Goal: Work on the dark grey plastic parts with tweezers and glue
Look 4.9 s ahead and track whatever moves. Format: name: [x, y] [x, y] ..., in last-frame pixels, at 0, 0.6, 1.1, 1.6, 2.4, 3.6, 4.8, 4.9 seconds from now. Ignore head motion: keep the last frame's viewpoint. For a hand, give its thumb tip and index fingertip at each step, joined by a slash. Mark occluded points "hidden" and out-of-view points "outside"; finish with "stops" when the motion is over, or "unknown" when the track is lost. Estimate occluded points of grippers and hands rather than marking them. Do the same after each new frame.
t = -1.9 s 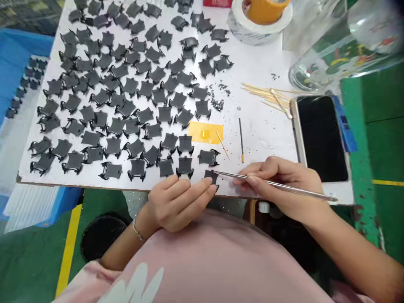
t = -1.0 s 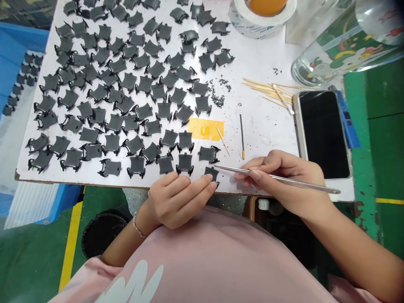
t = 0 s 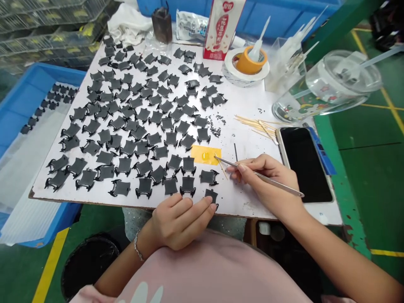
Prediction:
metal tweezers: [259, 175] [253, 175] [248, 178] [271, 204] [266, 207] [266, 208] stops
right hand: [236, 164]/[242, 172] [231, 168]/[235, 173] [228, 173]/[230, 174] [246, 194]/[263, 208] [241, 201]/[254, 210] [240, 202]/[254, 210] [239, 207]/[247, 210] [239, 207]/[246, 209]

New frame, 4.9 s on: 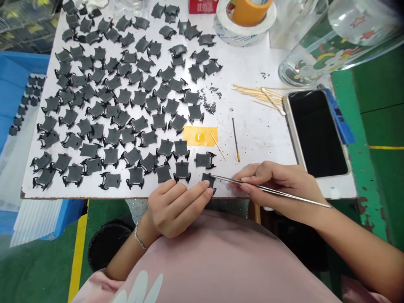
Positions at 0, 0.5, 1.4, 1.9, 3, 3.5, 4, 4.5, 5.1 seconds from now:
metal tweezers: [270, 190] [271, 190] [272, 189] [274, 190] [278, 193] stops
right hand: [240, 189]/[248, 191] [240, 188]/[250, 192] [241, 193]/[250, 192] [240, 192]/[251, 193] [240, 192]/[250, 193] [240, 193]/[250, 194] [241, 193]/[254, 198] [243, 189]/[257, 192] [241, 189]/[254, 196]

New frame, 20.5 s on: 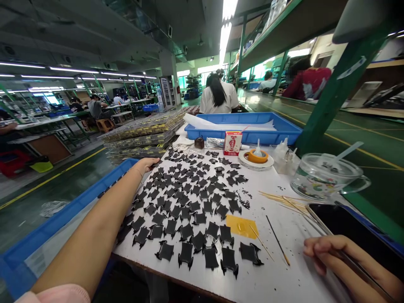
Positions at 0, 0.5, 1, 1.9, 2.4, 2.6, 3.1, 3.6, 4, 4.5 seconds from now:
metal tweezers: hidden [361, 277] outside [399, 293] [384, 282] [381, 279] [396, 289] [388, 283] [387, 283] [384, 283]
dark grey plastic part: hidden [153, 148] [319, 266] [341, 282] stops
dark grey plastic part: hidden [150, 152] [301, 271] [323, 289] stops
dark grey plastic part: hidden hidden hidden hidden hidden [218, 172] [296, 229] [304, 243] stops
left hand: [161, 155]/[161, 157] [157, 137]/[159, 139] [321, 243]/[317, 246] [247, 166]/[241, 162] [225, 168]/[220, 165] [223, 167]/[218, 164] [292, 222]/[284, 212] [211, 163]/[207, 159] [207, 162]/[203, 160] [203, 160]/[199, 156]

